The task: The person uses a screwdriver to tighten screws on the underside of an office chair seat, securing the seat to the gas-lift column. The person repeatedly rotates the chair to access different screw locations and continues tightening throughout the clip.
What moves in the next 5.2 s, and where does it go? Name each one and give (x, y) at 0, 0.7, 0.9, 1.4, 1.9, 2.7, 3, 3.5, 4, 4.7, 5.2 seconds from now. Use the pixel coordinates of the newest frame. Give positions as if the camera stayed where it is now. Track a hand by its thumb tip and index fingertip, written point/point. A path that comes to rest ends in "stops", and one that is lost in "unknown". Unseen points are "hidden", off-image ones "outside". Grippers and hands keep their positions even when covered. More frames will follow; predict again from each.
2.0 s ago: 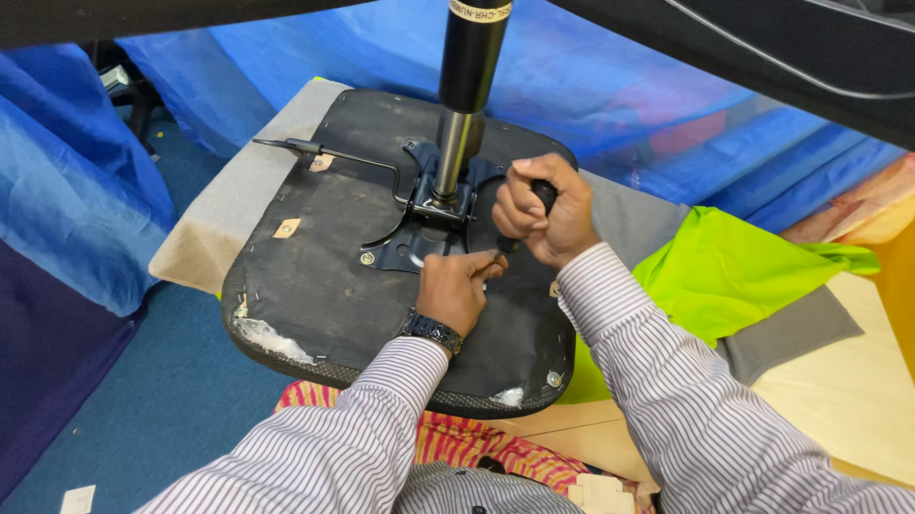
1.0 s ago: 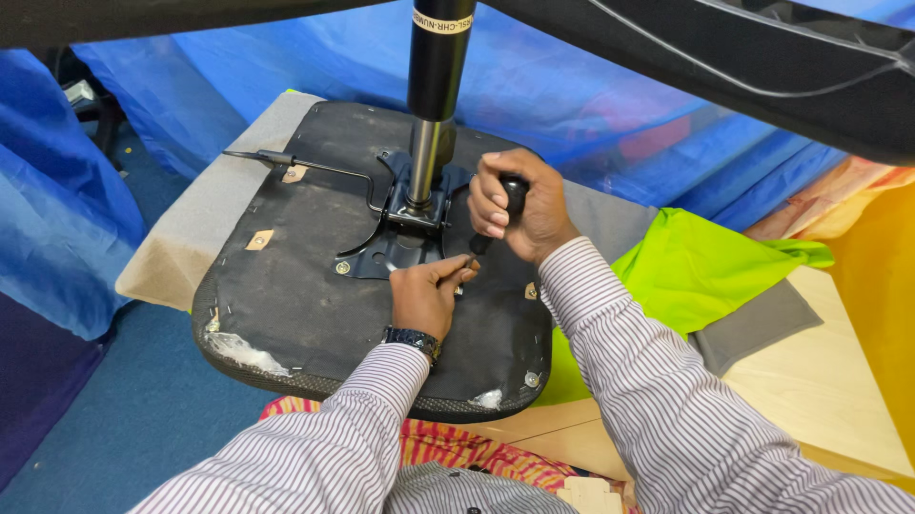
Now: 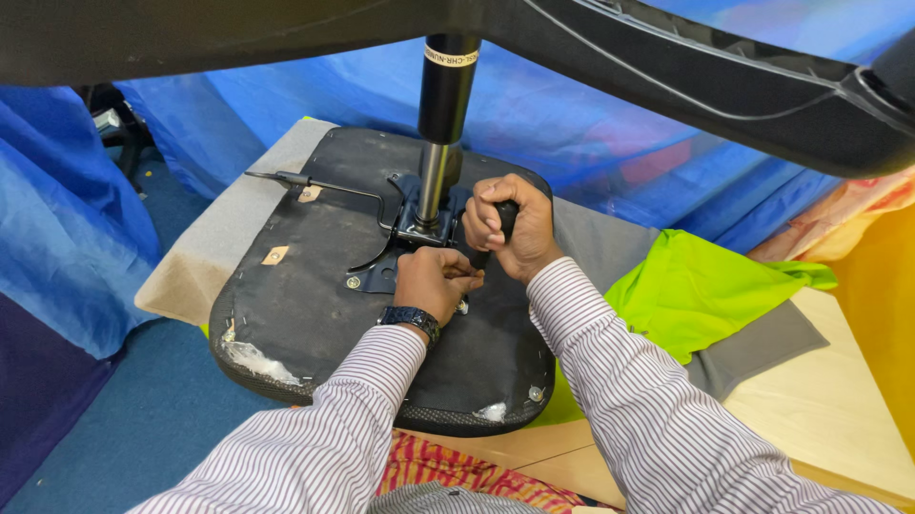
black-handled screwdriver: (489, 243) (498, 237) (488, 210) (485, 243) (502, 234) (480, 232) (478, 210) (456, 227) (480, 234) (512, 244) hidden
left hand: (477, 280)/(471, 268) (478, 278)/(472, 266) (475, 272)/(471, 259) (474, 276)/(475, 268) (479, 281)/(477, 267) (473, 280)/(475, 270) (469, 276)/(468, 263) (466, 279)/(469, 271) (471, 286)/(474, 276) (473, 288)/(471, 275) (389, 242)/(371, 245)
right hand: (492, 184)/(503, 220) (513, 182)/(508, 214) (502, 157)/(495, 186) (480, 183)/(496, 226) (538, 179)/(517, 210) (498, 163)/(495, 202) (499, 157)/(486, 192) (456, 156)/(454, 186) (483, 145)/(496, 188) (574, 168)/(546, 191) (449, 266)/(460, 266)

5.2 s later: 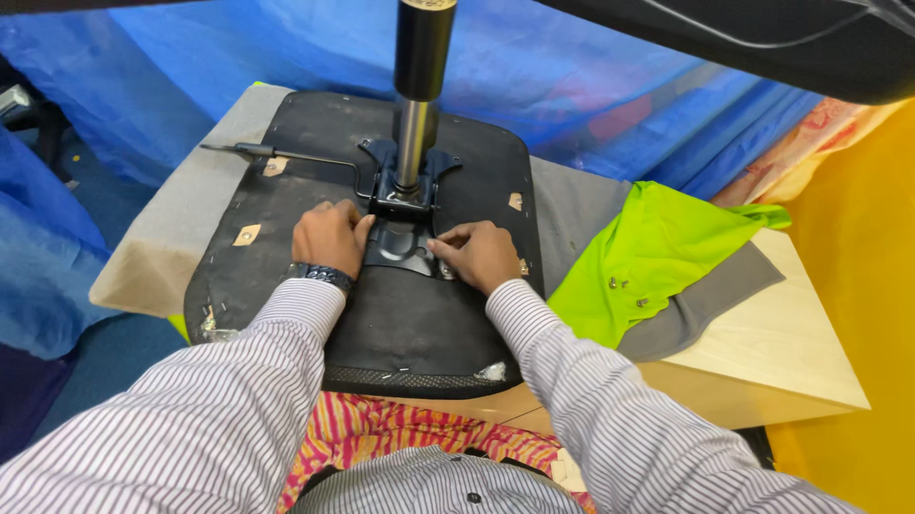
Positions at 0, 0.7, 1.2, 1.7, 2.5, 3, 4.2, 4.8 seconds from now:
black-handled screwdriver: hidden hidden (538, 235) (538, 235) (508, 217) (487, 205) (480, 214) (480, 204)
left hand: (372, 219)/(354, 223) (365, 206)/(350, 208) (450, 67)/(433, 102) (432, 69)/(425, 78) (413, 112)/(379, 89) (457, 251)/(461, 236) (462, 239)/(466, 226) (455, 241)/(468, 236)
right hand: (437, 238)/(447, 237) (429, 238)/(439, 239) (462, 190)/(471, 181) (466, 193)/(469, 182) (470, 189)/(475, 189) (503, 130)/(499, 137) (496, 149)/(498, 172) (497, 113)/(522, 163)

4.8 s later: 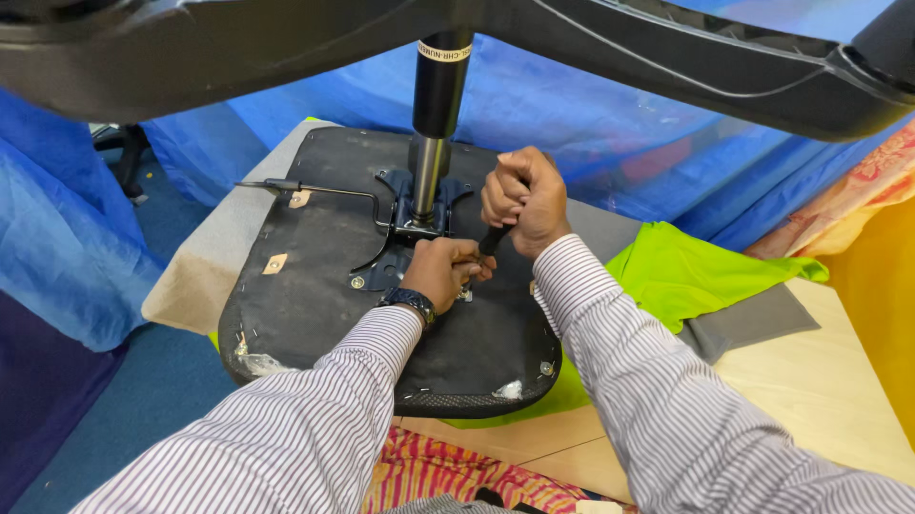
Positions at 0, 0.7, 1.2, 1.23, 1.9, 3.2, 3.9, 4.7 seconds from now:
left hand: (477, 268)/(489, 263) (485, 271)/(492, 257) (482, 268)/(486, 251) (482, 269)/(486, 251) (481, 272)/(478, 253) (448, 164)/(424, 159) (412, 195)/(383, 175) (334, 239)/(342, 230)
right hand: (508, 149)/(535, 194) (527, 154)/(555, 195) (499, 206)/(517, 179) (499, 207)/(512, 178) (493, 224)/(462, 188) (494, 234)/(501, 215) (479, 240)/(499, 221) (475, 148)/(492, 185)

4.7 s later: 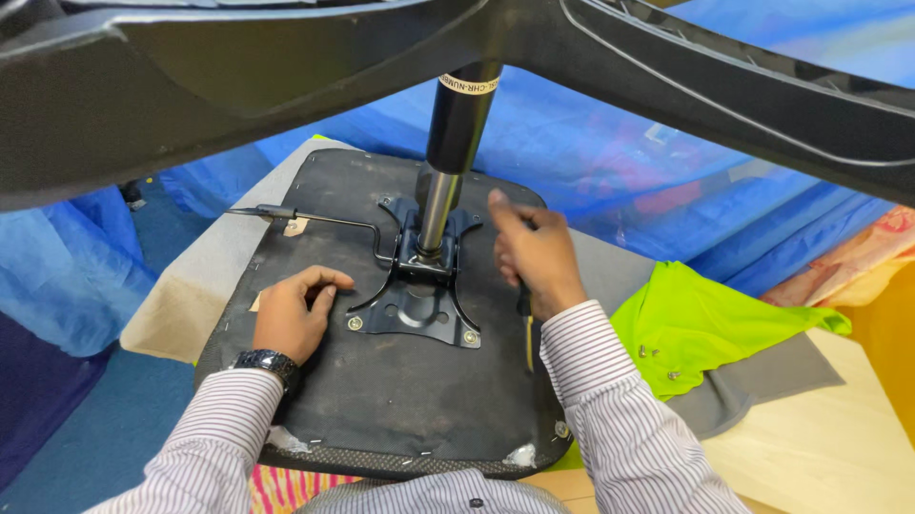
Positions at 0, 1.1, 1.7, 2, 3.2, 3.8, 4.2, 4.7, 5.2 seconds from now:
black-handled screwdriver: (526, 290) (342, 255) (343, 264) (337, 269) (347, 264) (357, 263) (361, 283) (352, 250) (490, 311)
left hand: (336, 286)/(345, 276) (342, 308)/(336, 292) (341, 305)/(343, 289) (342, 294)/(353, 286) (349, 290)/(354, 283) (360, 297)/(355, 280) (364, 305)/(359, 286) (367, 302)/(345, 288) (365, 297)/(349, 284)
right hand: (498, 206)/(513, 245) (325, 155)/(343, 198) (324, 171)/(364, 208) (314, 185)/(351, 221) (327, 175)/(377, 207) (342, 166)/(389, 207) (344, 186)/(384, 243) (345, 225)/(344, 174) (494, 237)/(495, 229)

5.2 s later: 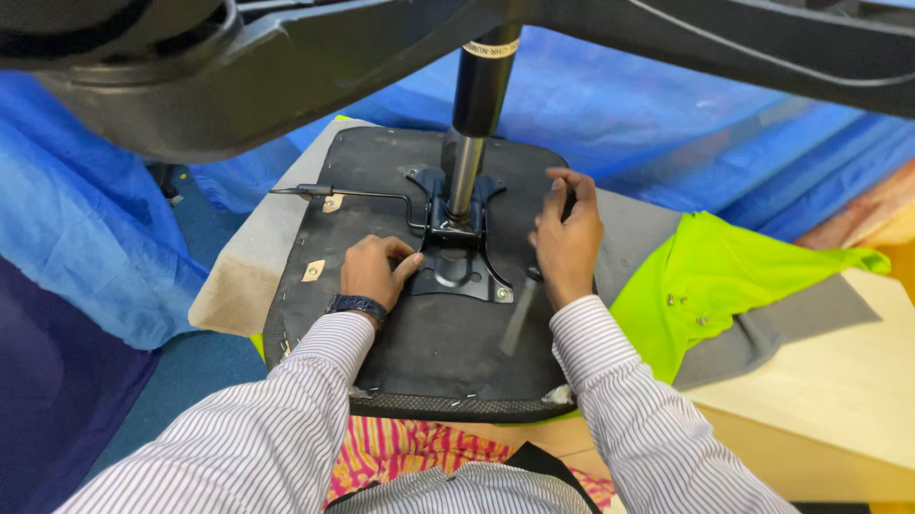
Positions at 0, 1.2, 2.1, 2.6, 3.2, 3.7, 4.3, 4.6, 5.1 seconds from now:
black-handled screwdriver: (542, 260) hidden hidden hidden hidden hidden hidden (635, 332) (679, 323)
left hand: (422, 254)/(405, 244) (434, 260)/(414, 269) (436, 257)/(417, 263) (433, 261)/(419, 262) (433, 260)/(420, 264) (432, 261)/(423, 264) (428, 264)/(415, 265) (564, 313)/(551, 312) (647, 335)/(638, 328)
right hand: (545, 188)/(544, 182) (484, 256)/(497, 243) (487, 256)/(503, 243) (485, 258)/(501, 246) (488, 257)/(503, 242) (488, 257)/(503, 243) (479, 265)/(497, 246) (609, 277)/(604, 273) (665, 324)/(670, 311)

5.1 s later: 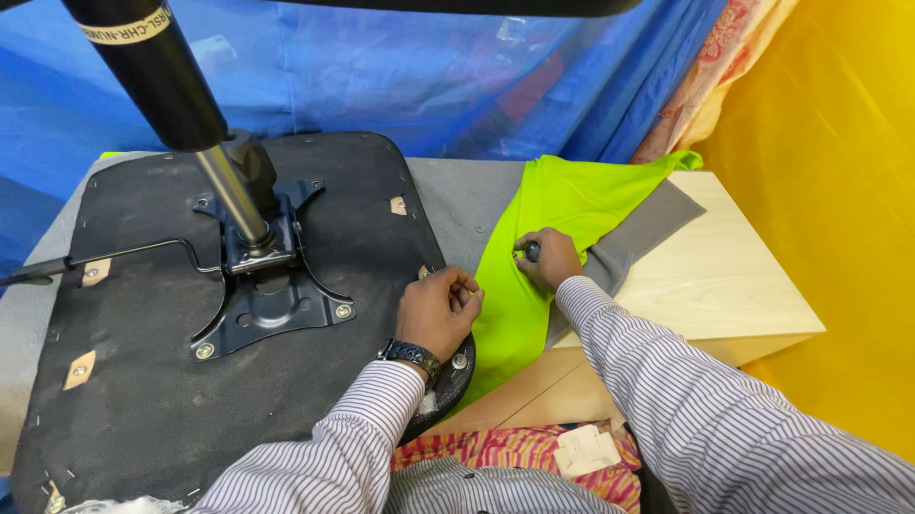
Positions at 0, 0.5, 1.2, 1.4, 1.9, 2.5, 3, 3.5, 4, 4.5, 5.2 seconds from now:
black-handled screwdriver: (533, 257) (583, 277) (465, 272) (423, 247) (394, 244) (407, 252) (407, 251) (322, 157) (309, 166) (320, 184) (329, 186)
small metal screw: hidden hidden (403, 275) (366, 252) (348, 252) (352, 251) (345, 240) (294, 181) (282, 177) (284, 182) (294, 181)
left hand: (480, 295)/(472, 290) (478, 279)/(472, 271) (377, 266)/(373, 252) (230, 273)/(204, 269) (164, 183)/(156, 183) (184, 190)/(166, 181) (194, 195)/(176, 187) (188, 193)/(177, 185) stops
right hand: (522, 262)/(523, 247) (537, 243)/(547, 247) (410, 264)/(407, 262) (379, 244)/(377, 238) (356, 251)/(362, 243) (358, 255)/(364, 245) (355, 241)/(359, 233) (303, 176)/(307, 166) (291, 175)/(297, 168) (320, 186)/(296, 178) (338, 196)/(303, 177)

